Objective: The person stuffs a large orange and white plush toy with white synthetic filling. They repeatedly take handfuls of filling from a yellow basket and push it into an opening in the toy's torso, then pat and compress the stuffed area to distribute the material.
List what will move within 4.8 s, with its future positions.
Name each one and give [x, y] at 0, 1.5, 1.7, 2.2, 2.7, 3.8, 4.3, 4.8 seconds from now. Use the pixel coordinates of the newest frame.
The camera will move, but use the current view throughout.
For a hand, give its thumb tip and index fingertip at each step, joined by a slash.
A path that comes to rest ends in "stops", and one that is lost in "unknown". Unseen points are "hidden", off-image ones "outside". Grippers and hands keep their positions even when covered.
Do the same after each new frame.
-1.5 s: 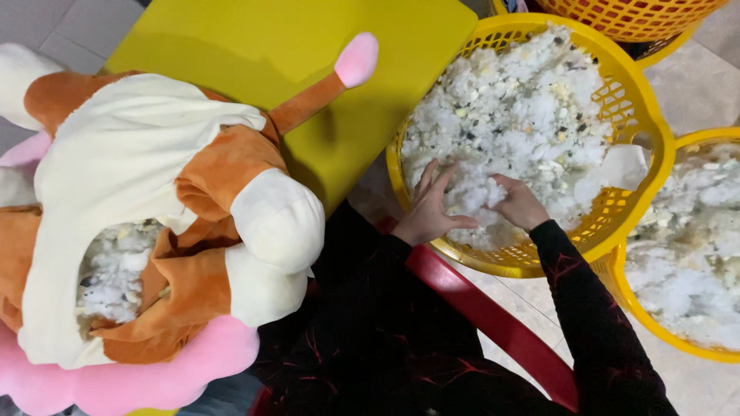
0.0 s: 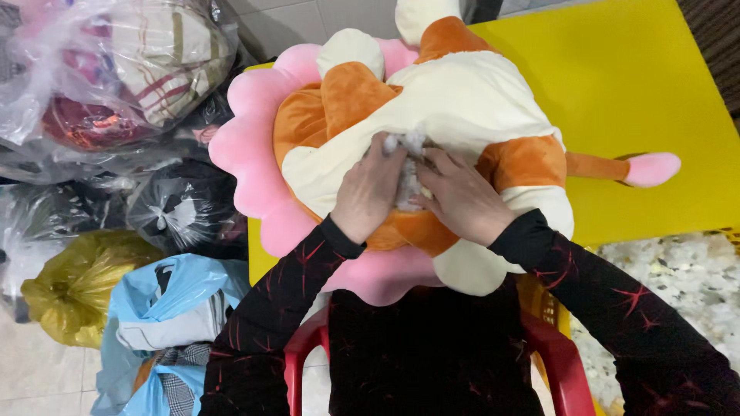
handful of white filling: [407, 171] [421, 164] [416, 157] [402, 153] [399, 168] [411, 164] hidden hidden
left hand: [391, 180]/[399, 157] [411, 192]/[406, 149] [404, 193]/[416, 169] [427, 171]/[413, 164] [384, 194]/[390, 162] [409, 179]/[399, 125] [424, 168]/[396, 96] [461, 123]/[456, 58]
right hand: [413, 202]/[412, 168] [469, 151]/[477, 147] [499, 149]/[509, 142] [488, 161]/[496, 156] [423, 178]/[417, 94] [440, 171]/[429, 153] [443, 158]/[443, 112] [474, 160]/[485, 111]

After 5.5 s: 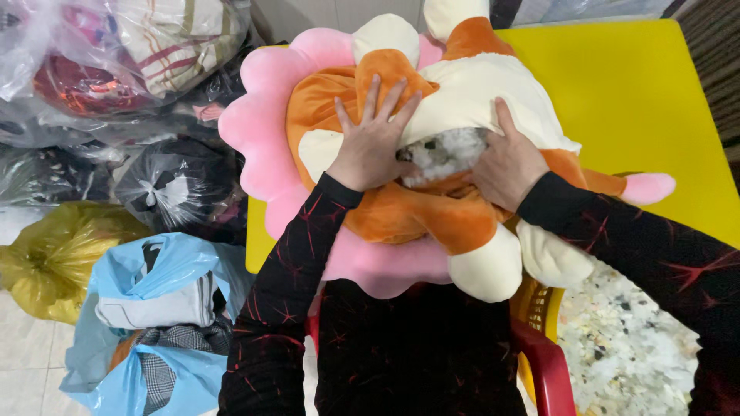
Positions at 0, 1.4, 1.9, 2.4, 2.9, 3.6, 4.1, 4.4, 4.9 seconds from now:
orange and white plush toy with pink mane: [410, 150] [401, 153] [410, 156] [388, 145] [388, 139] stops
handful of filling with colored foam scraps: hidden hidden hidden hidden hidden hidden hidden [682, 372] [729, 397]
left hand: [418, 178]/[419, 94] [445, 138]/[444, 62] [440, 155]/[447, 118] [441, 211]/[451, 199] [569, 339]/[594, 321] [670, 389]/[683, 375] [654, 364]/[660, 349] [681, 394]/[690, 349] [708, 414]/[715, 385]
right hand: [483, 185]/[500, 181] [465, 130]/[462, 72] [500, 181]/[532, 94] [578, 239]/[586, 192] [708, 292]/outside [595, 360]/[637, 343] [566, 336]/[570, 330] [673, 384]/[682, 373] outside

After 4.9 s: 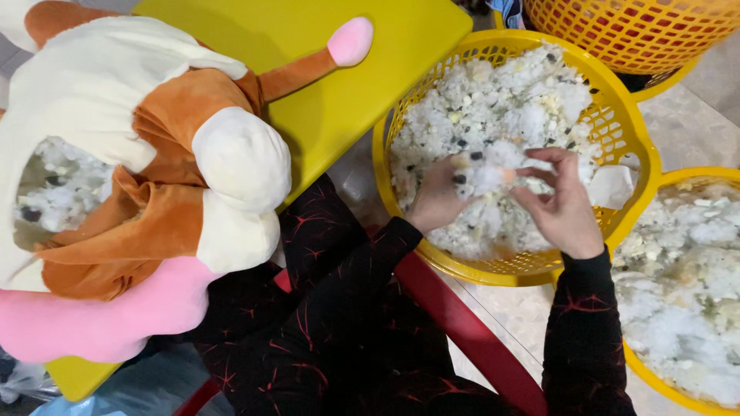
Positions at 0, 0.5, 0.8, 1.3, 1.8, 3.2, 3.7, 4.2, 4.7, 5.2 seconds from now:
orange and white plush toy with pink mane: [110, 179] [110, 179] [110, 179] [110, 179] [103, 163] [102, 171] [114, 162] [112, 157] [115, 165] [135, 165]
handful of filling with colored foam scraps: [490, 171] [494, 152] [499, 159] [338, 156] [11, 193] [21, 195] [43, 178] hidden hidden hidden
left hand: [488, 195]/[481, 168] [499, 172]/[498, 157] [495, 179]/[499, 165] [363, 182]/[334, 143] outside [24, 223]/outside [59, 192]/outside [31, 195]/outside [94, 154]/outside [26, 111]/outside
right hand: [515, 193]/[537, 157] [569, 191]/[603, 164] [522, 196]/[526, 178] [361, 211]/[365, 104] [56, 178]/[47, 160] [76, 202]/outside [71, 120]/outside [73, 149]/outside [95, 143]/[121, 115] [89, 146]/[97, 136]

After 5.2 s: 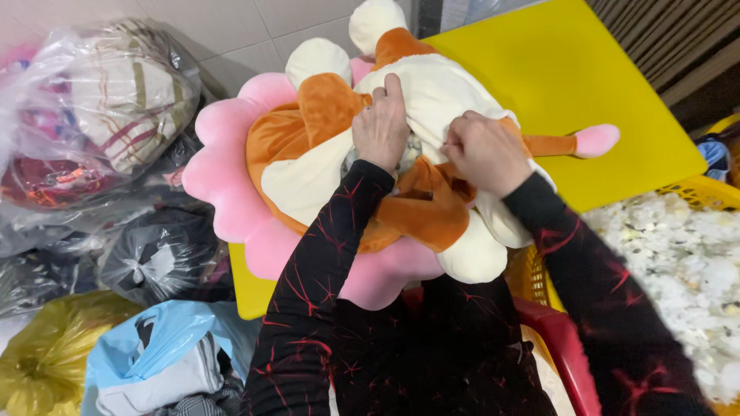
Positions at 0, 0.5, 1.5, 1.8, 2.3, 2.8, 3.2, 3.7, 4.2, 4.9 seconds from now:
left hand: [393, 103]/[391, 90] [373, 182]/[355, 94] [414, 146]/[381, 57] [389, 126]/[372, 66] [391, 121]/[393, 117] [422, 134]/[381, 113] [403, 122]/[394, 110] [426, 90]/[434, 57] [448, 151]/[440, 96] [446, 144]/[431, 82]
right hand: [447, 149]/[455, 145] [402, 154]/[399, 88] [445, 143]/[508, 105] [479, 133]/[536, 116] [469, 131]/[506, 105] [531, 122]/[529, 128] [475, 142]/[517, 74] [490, 122]/[492, 101] [456, 155]/[461, 126] [491, 98]/[500, 77]

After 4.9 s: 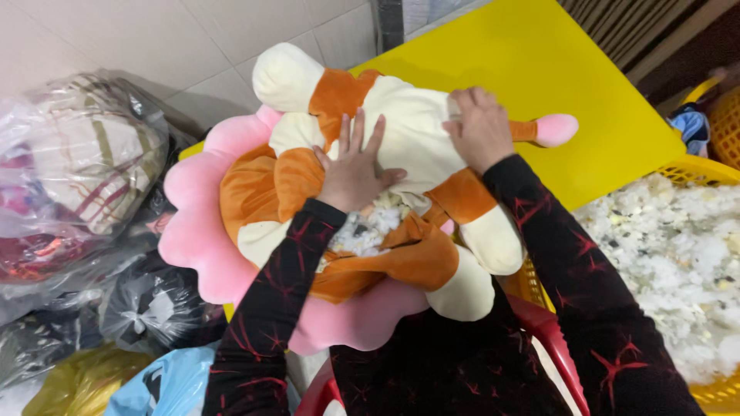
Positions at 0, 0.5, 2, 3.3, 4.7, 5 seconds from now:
orange and white plush toy with pink mane: [347, 191] [327, 196] [300, 199] [300, 199] [328, 184] [329, 180]
handful of white filling: hidden hidden hidden [639, 298] [331, 197] [351, 214]
left hand: [406, 177]/[381, 115] [359, 219]/[347, 137] [512, 246]/[541, 180] [638, 327]/[650, 276] [338, 250]/[333, 198] [334, 247]/[344, 227]
right hand: [447, 121]/[453, 98] [361, 218]/[373, 135] [616, 289]/[657, 254] [647, 336]/[637, 315] [367, 200]/[349, 177] [381, 215]/[358, 190]

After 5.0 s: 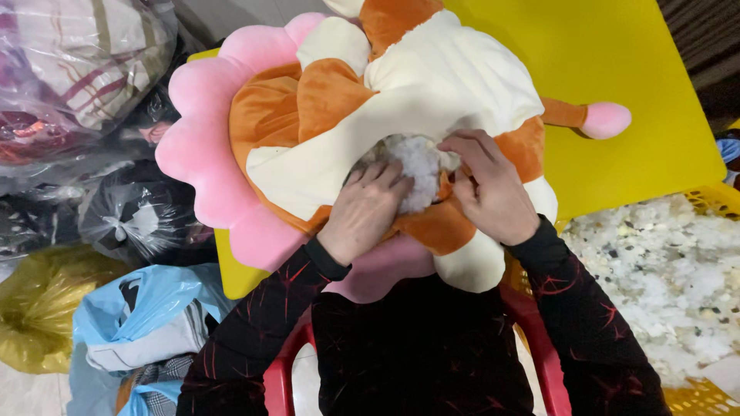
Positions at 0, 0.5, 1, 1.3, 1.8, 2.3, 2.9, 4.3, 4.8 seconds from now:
orange and white plush toy with pink mane: [370, 139] [365, 140] [367, 143] [366, 142] [370, 146] [367, 149] [361, 152] [360, 123] [367, 130]
handful of white filling: [416, 171] [411, 183] [409, 188] [405, 195] [421, 215] [396, 225] [411, 231] [403, 229] [422, 257]
left hand: [391, 201]/[405, 183] [397, 191]/[390, 172] [425, 241]/[425, 231] [416, 235]/[420, 223] [417, 245]/[417, 243] [424, 272]/[413, 265] [426, 258]/[418, 258] [375, 234]/[373, 245] [377, 277]/[342, 252]
right hand: [458, 176]/[441, 144] [439, 216]/[418, 180] [451, 193]/[410, 165] [442, 211]/[419, 215] [454, 235]/[435, 194] [430, 240]/[421, 229] [435, 274]/[431, 224] [414, 269]/[407, 252] [433, 293]/[441, 262]

